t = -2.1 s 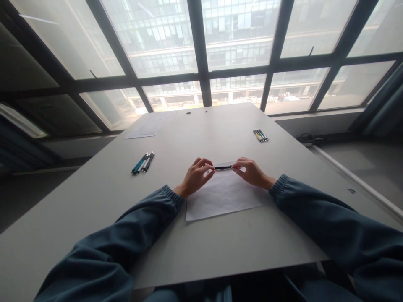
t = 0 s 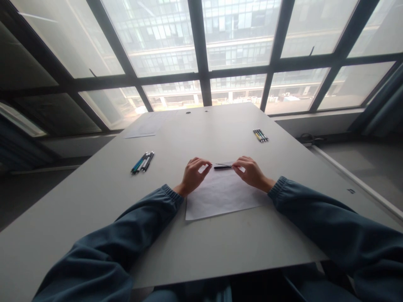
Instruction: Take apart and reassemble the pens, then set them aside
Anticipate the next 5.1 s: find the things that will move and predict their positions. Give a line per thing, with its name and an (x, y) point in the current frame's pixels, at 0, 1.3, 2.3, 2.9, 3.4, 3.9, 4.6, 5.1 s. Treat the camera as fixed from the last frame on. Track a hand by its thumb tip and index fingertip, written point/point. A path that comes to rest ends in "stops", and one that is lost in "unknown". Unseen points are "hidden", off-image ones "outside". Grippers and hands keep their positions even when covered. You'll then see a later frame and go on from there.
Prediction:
black retractable pen: (224, 168) (224, 168) (224, 168) (226, 169) (233, 157) (238, 154) (237, 154) (233, 158)
thin ink refill: (224, 164) (225, 165) hidden (222, 166) (214, 158) (210, 155) (211, 157) (214, 159)
left hand: (211, 165)/(211, 166) (216, 172)/(218, 171) (214, 170)/(215, 171) (213, 169)/(214, 170) (206, 162)/(207, 163) (202, 159)/(203, 160) (204, 159)/(204, 161) (205, 161)/(206, 162)
right hand: (234, 166)/(233, 170) (232, 172)/(231, 176) (237, 162)/(232, 158) (234, 169)/(231, 166) (240, 159)/(235, 157) (245, 156)/(240, 154) (245, 156)/(239, 154) (242, 158)/(236, 156)

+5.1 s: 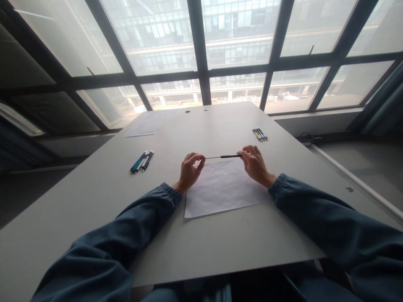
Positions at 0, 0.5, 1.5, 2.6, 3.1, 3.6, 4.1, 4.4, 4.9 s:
black retractable pen: (232, 156) (225, 162) (223, 163) stops
left hand: (205, 159)/(205, 161) (210, 164)/(209, 166) (213, 167)/(210, 165) (212, 166)/(211, 165) (212, 168)/(210, 166) (211, 166)/(210, 165) (212, 165)/(208, 164) (208, 161)/(205, 173) (210, 163)/(208, 171)
right hand: (242, 157)/(235, 155) (235, 162)/(229, 161) (234, 164)/(228, 162) (234, 165)/(227, 162) (234, 166)/(227, 162) (234, 167)/(227, 166) stops

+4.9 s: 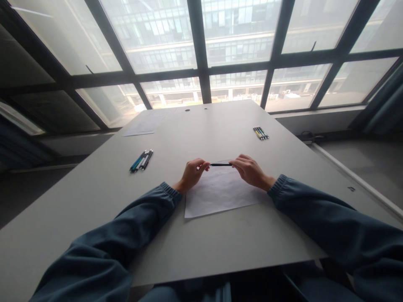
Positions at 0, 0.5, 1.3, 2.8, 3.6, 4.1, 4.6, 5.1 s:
black retractable pen: (223, 164) (223, 164) (223, 165) (222, 165) (223, 165) (223, 161) (245, 161) (254, 161)
left hand: (210, 162)/(208, 171) (211, 164)/(211, 164) (209, 162)/(206, 171) (209, 163)/(207, 173) (212, 166)/(213, 166) (211, 164)/(210, 169) (204, 163)/(210, 159) (205, 171)/(212, 172)
right hand: (234, 165)/(228, 166) (234, 165)/(228, 166) (234, 165)/(228, 166) (234, 166)/(228, 166) (235, 165)/(229, 167) (236, 157)/(232, 156) (250, 147)/(249, 147) (259, 139)/(260, 147)

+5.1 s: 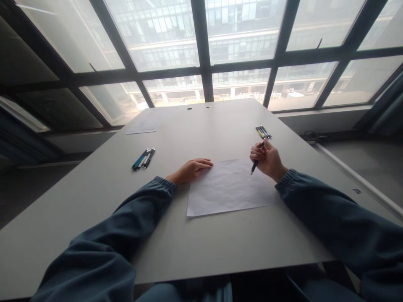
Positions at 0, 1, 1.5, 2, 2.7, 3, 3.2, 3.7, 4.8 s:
black retractable pen: (257, 159) (254, 159) (241, 147) (236, 158) (237, 158) (236, 160) (236, 167) (236, 170) (242, 157)
white sheet of paper: (227, 186) (243, 188) stops
left hand: (207, 169)/(214, 170) (214, 179)/(227, 168) (213, 168)/(218, 168) (215, 172)/(220, 168) (216, 171)/(220, 168) (215, 171)/(220, 168) (215, 173)/(220, 168) (215, 174)/(220, 168) (214, 167)/(218, 155)
right hand: (262, 137)/(263, 145) (263, 132)/(251, 139) (257, 131)/(240, 146) (224, 160)/(223, 163) (225, 159)/(229, 166) (224, 166)/(229, 170) (225, 174)/(230, 176) (225, 180)/(230, 179) (229, 160)/(231, 162)

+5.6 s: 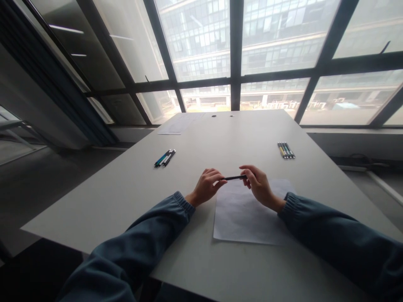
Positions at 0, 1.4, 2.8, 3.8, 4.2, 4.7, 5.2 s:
black retractable pen: (236, 178) (306, 124) (297, 150) stops
white sheet of paper: (253, 210) (253, 210) (253, 210) (253, 210) (253, 210) (253, 210) (263, 209)
left hand: (227, 181)/(224, 182) (217, 168)/(221, 164) (218, 171)/(219, 163) (219, 171)/(221, 166) (210, 165)/(213, 161) (174, 157)/(173, 156) (172, 159)/(170, 160)
right hand: (246, 169)/(241, 168) (305, 134)/(305, 134) (295, 151)/(297, 152) (298, 149)/(297, 153) (293, 143)/(292, 148) (252, 165)/(253, 171) (247, 195)/(241, 190)

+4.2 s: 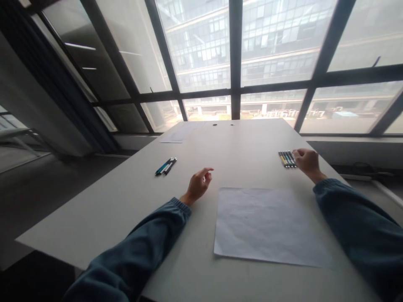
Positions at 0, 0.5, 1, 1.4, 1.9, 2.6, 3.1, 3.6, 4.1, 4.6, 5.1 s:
white sheet of paper: (264, 222) (264, 222) (263, 222) (257, 217) (253, 216) stops
black pen with white label: (170, 167) (170, 167) (172, 164) (172, 165) (189, 169) (234, 174) (239, 176) stops
left hand: (210, 174)/(214, 170) (174, 165)/(173, 165) (172, 167)/(170, 168) (175, 168)/(175, 168) (191, 169)/(192, 169) (228, 174)/(227, 172) (224, 179)/(223, 176) stops
right hand: (294, 151)/(293, 157) (252, 175)/(254, 180) (248, 206)/(242, 201) (243, 202)/(235, 197) (240, 195)/(234, 195) (246, 176)/(246, 181) (253, 178)/(253, 178) stops

